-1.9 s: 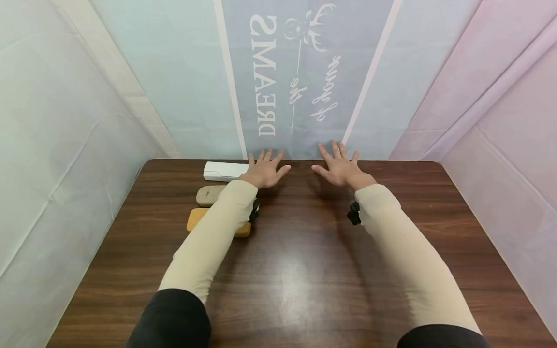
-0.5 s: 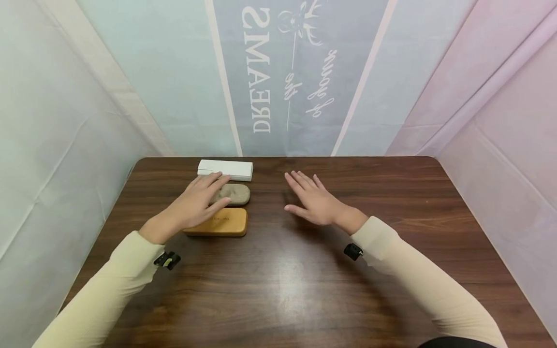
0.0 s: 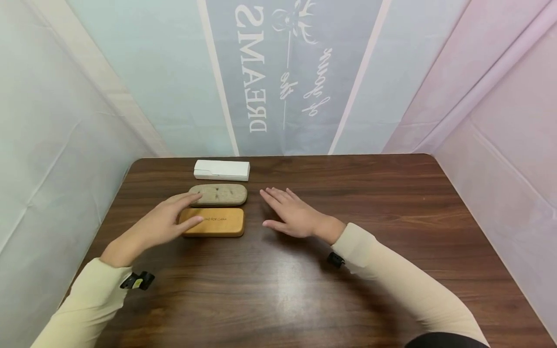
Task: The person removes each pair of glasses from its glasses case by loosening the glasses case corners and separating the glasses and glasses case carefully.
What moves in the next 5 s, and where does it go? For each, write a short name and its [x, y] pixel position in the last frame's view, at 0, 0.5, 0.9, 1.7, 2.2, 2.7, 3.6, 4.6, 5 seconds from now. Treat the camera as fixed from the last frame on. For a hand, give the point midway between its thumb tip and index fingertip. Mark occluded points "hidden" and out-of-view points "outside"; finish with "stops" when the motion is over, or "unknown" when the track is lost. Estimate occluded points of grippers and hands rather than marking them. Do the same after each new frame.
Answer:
orange-tan glasses case: [211, 222] [211, 222] [211, 222] [211, 223] [211, 223] [211, 223] [216, 224] [238, 224] [248, 222]
left hand: [203, 208] [191, 224] [197, 227] [196, 225] [196, 225] [196, 224] [200, 228] [224, 228] [234, 226]
right hand: [265, 208] [246, 220] [238, 226] [234, 231] [236, 230] [236, 230] [240, 229] [263, 227] [273, 225]

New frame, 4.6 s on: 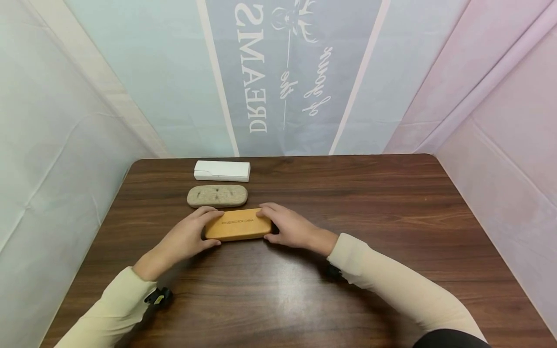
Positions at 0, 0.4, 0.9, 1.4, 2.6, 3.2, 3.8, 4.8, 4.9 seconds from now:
orange-tan glasses case: [238, 224] [248, 222] [262, 220] [280, 218] [298, 216] stops
left hand: [224, 229] [234, 227] [249, 224] [267, 222] [286, 218] stops
right hand: [263, 227] [273, 226] [288, 224] [305, 224] [323, 221] [321, 216] stops

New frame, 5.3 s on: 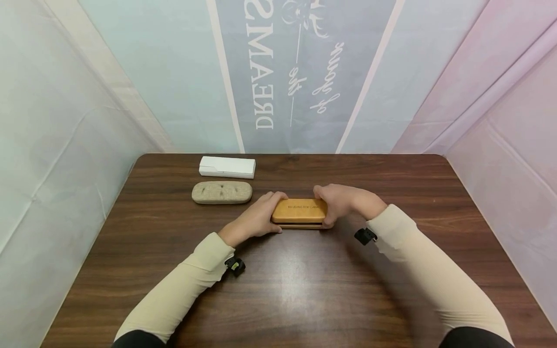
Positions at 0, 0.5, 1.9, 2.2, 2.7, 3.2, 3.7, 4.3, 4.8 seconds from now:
right hand: [325, 215] [328, 212] [326, 198] [325, 199] [326, 199] [325, 199] [323, 196] [322, 192] [320, 188]

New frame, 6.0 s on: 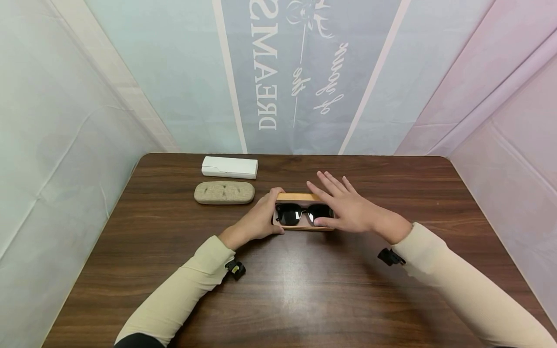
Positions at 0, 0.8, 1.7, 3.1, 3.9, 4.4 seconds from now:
right hand: [315, 204] [308, 224] [299, 239] [300, 221] [305, 215] [306, 215]

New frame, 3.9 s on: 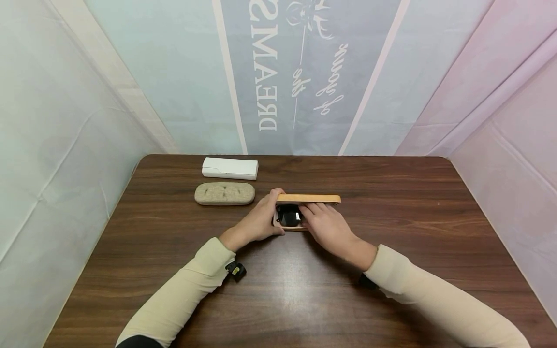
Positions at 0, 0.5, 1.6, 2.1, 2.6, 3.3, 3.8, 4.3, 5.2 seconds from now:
black sunglasses: [303, 216] [303, 215] [303, 215] [303, 215] [303, 215] [305, 216] [307, 218] [311, 226] [305, 247]
right hand: [306, 216] [306, 215] [308, 216] [308, 217] [308, 219] [309, 224] [312, 224] [316, 228] [311, 248]

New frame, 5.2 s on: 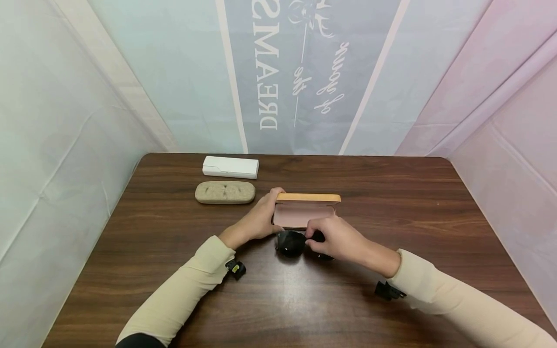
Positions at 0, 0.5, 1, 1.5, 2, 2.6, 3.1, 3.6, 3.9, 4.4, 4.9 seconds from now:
black sunglasses: [305, 245] [301, 257] [297, 265] [294, 267] [292, 270] [291, 272] [288, 274] [286, 274] [285, 274] stops
right hand: [311, 245] [307, 257] [302, 264] [299, 267] [298, 269] [296, 272] [294, 275] [291, 275] [290, 276] [289, 278] [288, 280]

